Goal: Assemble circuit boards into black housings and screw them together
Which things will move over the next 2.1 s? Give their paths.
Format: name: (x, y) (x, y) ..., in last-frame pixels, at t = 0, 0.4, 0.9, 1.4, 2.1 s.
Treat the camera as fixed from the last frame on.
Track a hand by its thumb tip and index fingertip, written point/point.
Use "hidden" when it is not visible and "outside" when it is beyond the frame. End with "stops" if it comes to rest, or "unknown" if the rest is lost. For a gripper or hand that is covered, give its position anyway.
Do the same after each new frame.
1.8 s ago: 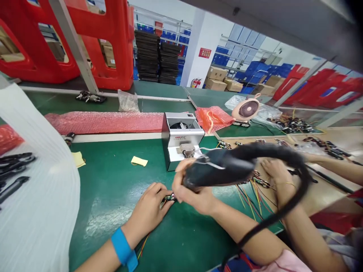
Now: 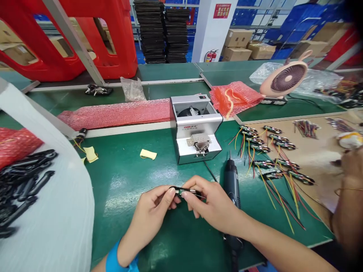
left hand: (173, 190)/(176, 199) (175, 196)/(176, 206) (181, 200)/(184, 214) (181, 200)/(186, 212) (178, 204)/(180, 214)
right hand: (180, 193)/(182, 196) (180, 192)/(176, 192) (182, 190)/(181, 200) (184, 189)/(184, 200) (185, 187)/(177, 189)

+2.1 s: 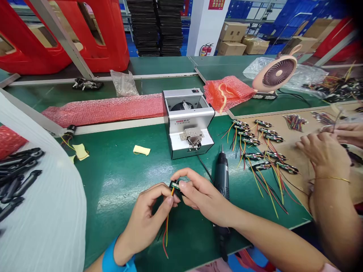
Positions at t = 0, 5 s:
right hand: (180, 181)/(172, 183) (211, 157)/(210, 152)

